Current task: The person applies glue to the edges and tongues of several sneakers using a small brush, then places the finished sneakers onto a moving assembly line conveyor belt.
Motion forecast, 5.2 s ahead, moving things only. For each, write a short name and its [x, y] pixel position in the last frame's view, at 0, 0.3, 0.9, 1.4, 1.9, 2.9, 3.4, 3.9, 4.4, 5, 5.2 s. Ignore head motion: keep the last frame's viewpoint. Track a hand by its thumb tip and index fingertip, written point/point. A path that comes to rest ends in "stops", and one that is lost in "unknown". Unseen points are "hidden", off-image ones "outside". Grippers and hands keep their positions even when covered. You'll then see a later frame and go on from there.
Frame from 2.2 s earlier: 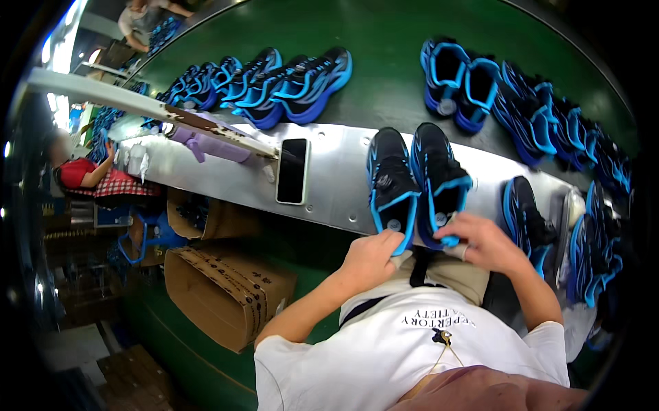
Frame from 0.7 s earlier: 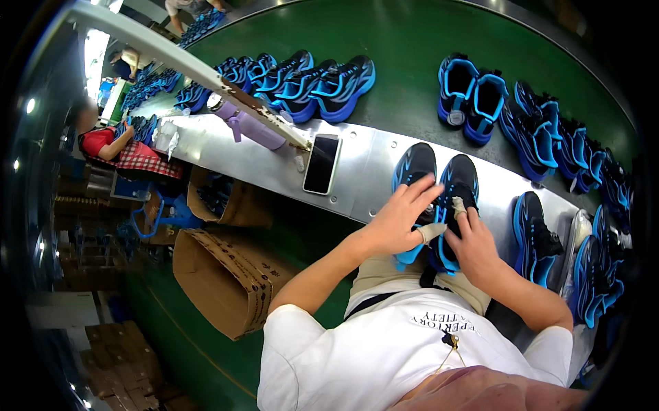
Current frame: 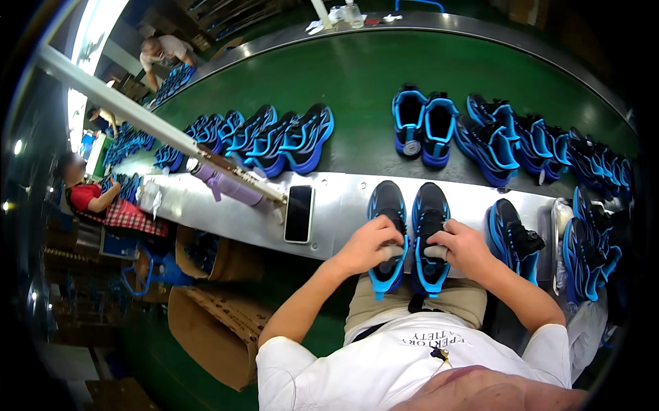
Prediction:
left hand: [397, 254]/[400, 243] [403, 251]/[400, 238] [399, 253]/[405, 240] [427, 273]/[434, 274] [433, 268]/[441, 266] [433, 271]/[442, 268] [431, 271]/[441, 269] [436, 261]/[422, 252] [434, 255]/[428, 243] [434, 272]/[441, 270] [431, 273]/[440, 268]
right hand: [436, 256]/[433, 242] [439, 258]/[431, 240] [437, 264]/[436, 245] [436, 262]/[432, 243] [438, 258]/[430, 243] [435, 259]/[435, 242] [432, 261]/[434, 244] [443, 260]/[449, 214] [429, 266]/[429, 224] [436, 257]/[436, 236] [442, 262]/[435, 234]

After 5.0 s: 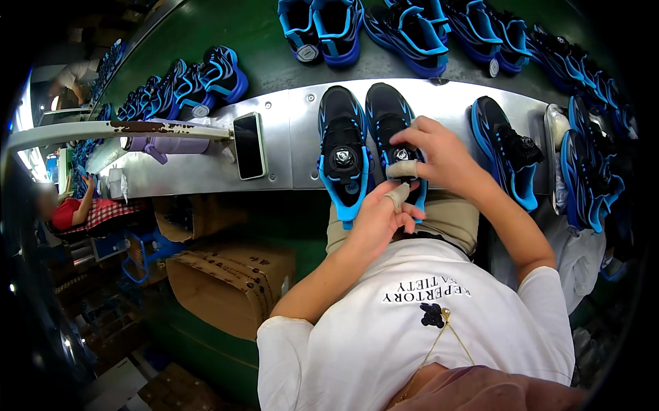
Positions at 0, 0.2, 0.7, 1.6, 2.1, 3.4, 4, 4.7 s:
left hand: [402, 187]/[413, 183] [400, 188]/[411, 181] [404, 191]/[414, 176] [361, 175]/[359, 151] [355, 179]/[355, 143] [347, 173]/[347, 160] [350, 174]/[344, 155] [371, 212]/[377, 196]
right hand: [402, 169]/[398, 144] [410, 175]/[396, 142] [416, 185]/[396, 151] [320, 125]/[315, 102] [324, 124]/[314, 102] [332, 126]/[319, 98] [366, 175]/[339, 149] [363, 158]/[355, 129]

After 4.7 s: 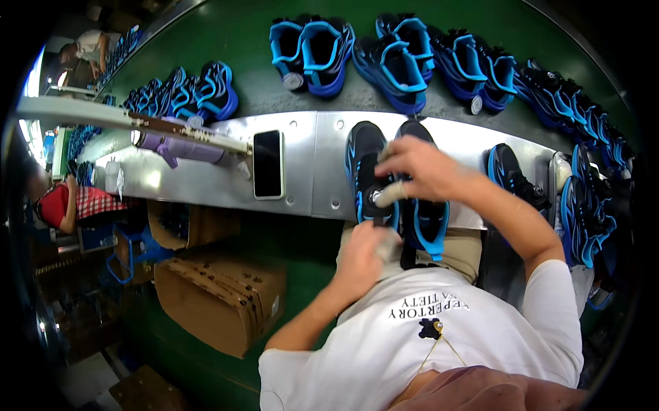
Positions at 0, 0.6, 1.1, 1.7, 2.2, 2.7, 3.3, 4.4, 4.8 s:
black and blue sneaker: [371, 180] [373, 93] [369, 61] stops
black and blue sneaker: [423, 190] [425, 107] [409, 56] stops
black and blue sneaker: [289, 53] [289, 53] [280, 49] [352, 181] [359, 193] [365, 201] [370, 216] [379, 207] [385, 211]
black and blue sneaker: [327, 57] [327, 57] [320, 54] [409, 175] [417, 182] [420, 180] [427, 183] [439, 199] [446, 199]
black and blue sneaker: [391, 74] [453, 67] [470, 72] stops
black and blue sneaker: [406, 39] [474, 37] [468, 34] stops
left hand: [391, 245]/[398, 230] [422, 162]/[414, 136] [320, 59]/[304, 72] [409, 218]/[402, 215] [366, 198]/[361, 164] [383, 213]/[390, 193] [392, 222]/[393, 200] [412, 209]/[406, 191] [411, 211]/[409, 201]
right hand: [390, 194]/[384, 164] [478, 106]/[474, 81] [495, 116]/[491, 95] [428, 182]/[404, 151] [433, 181]/[412, 156] [448, 187]/[424, 176] [448, 191]/[422, 172] [453, 196]/[442, 184] [464, 200]/[457, 186]

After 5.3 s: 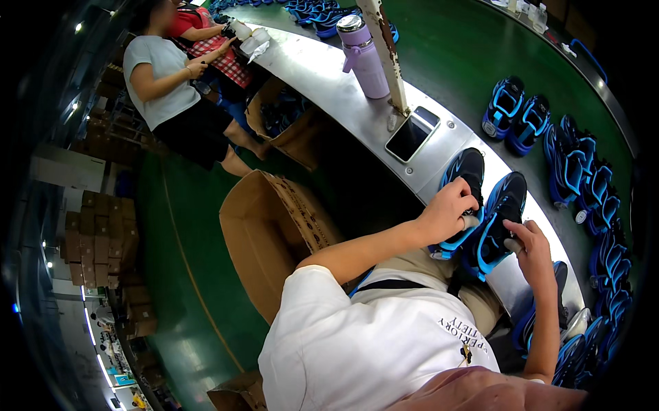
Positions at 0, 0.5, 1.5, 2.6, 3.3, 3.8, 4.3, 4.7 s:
black and blue sneaker: [458, 199] [461, 202] [476, 208] [476, 208] [476, 208] [476, 208] [475, 206] [466, 210]
black and blue sneaker: [498, 223] [501, 226] [510, 231] [508, 230] [505, 234] stops
left hand: [467, 216]/[475, 209] [469, 224]/[476, 217] [498, 263]/[497, 257] [500, 254]/[503, 256] [495, 259]/[499, 264] [496, 259]/[501, 262] [481, 229]/[484, 216] [476, 236]/[484, 216]
right hand: [507, 241]/[510, 221] [509, 244]/[516, 221] [511, 248]/[520, 231] [507, 249]/[514, 234] [505, 254]/[513, 238] [501, 259]/[510, 241] [501, 202]/[507, 184] [467, 184]/[472, 160]

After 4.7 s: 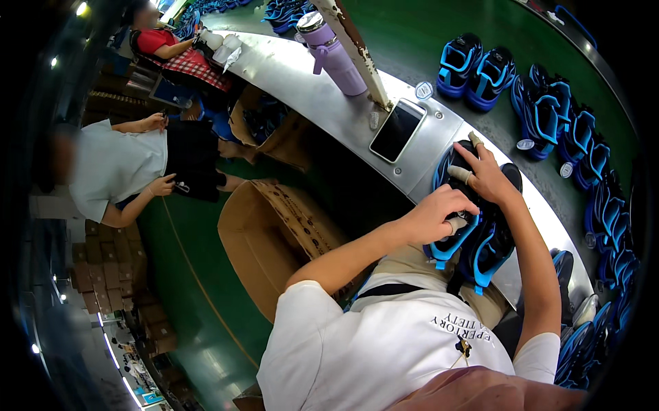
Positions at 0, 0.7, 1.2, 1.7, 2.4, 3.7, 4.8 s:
black and blue sneaker: [453, 200] [457, 204] [455, 203] [455, 203] [458, 201] [473, 197] [488, 60]
black and blue sneaker: [493, 224] [493, 224] [493, 224] [493, 224] [493, 224] [509, 235] [521, 86]
black and blue sneaker: [534, 118] [534, 118] [534, 118] [534, 118] [534, 118] [525, 92] [513, 232]
black and blue sneaker: [552, 91] [552, 91] [552, 91] [552, 91] [552, 91] [554, 81] [570, 233]
left hand: [465, 228]/[472, 206] [462, 220]/[474, 194] [462, 228]/[470, 205] [460, 233]/[468, 213] [463, 220]/[457, 204] [463, 282]/[477, 270] [482, 244]/[502, 201]
right hand: [453, 172]/[457, 146] [451, 174]/[454, 145] [451, 175]/[453, 144] [454, 175]/[454, 145] [476, 224]/[469, 190] [515, 136]/[528, 114] [478, 284]/[488, 268]

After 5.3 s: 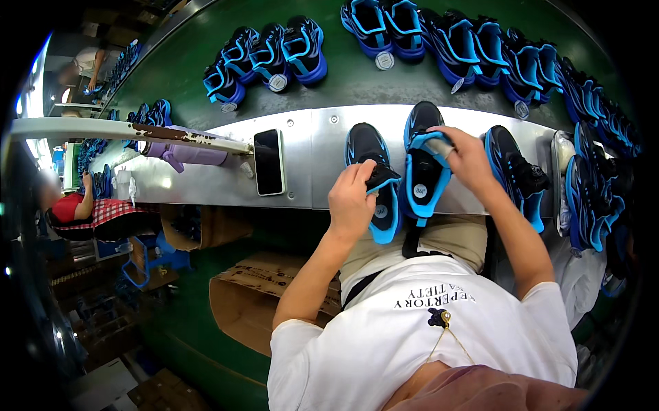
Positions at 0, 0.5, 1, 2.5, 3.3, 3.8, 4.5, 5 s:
black and blue sneaker: [373, 182] [371, 172] [356, 181] [368, 160] [369, 172] stops
black and blue sneaker: [426, 161] [424, 153] [412, 157] [399, 158] [419, 152] [436, 141] [445, 138] [446, 134]
left hand: [370, 194]/[376, 166] [363, 183]/[380, 165] [352, 202]/[367, 174] [379, 176]/[380, 162] [429, 188]/[430, 175] [435, 176]/[442, 174] [444, 178]/[451, 178] [446, 179]/[452, 179]
right hand: [428, 153]/[428, 132] [439, 165]/[424, 148] [426, 178]/[418, 168] [428, 151]/[419, 136] [431, 157]/[425, 141] [437, 161]/[431, 142] [441, 164]/[434, 150] [440, 167]/[433, 149]

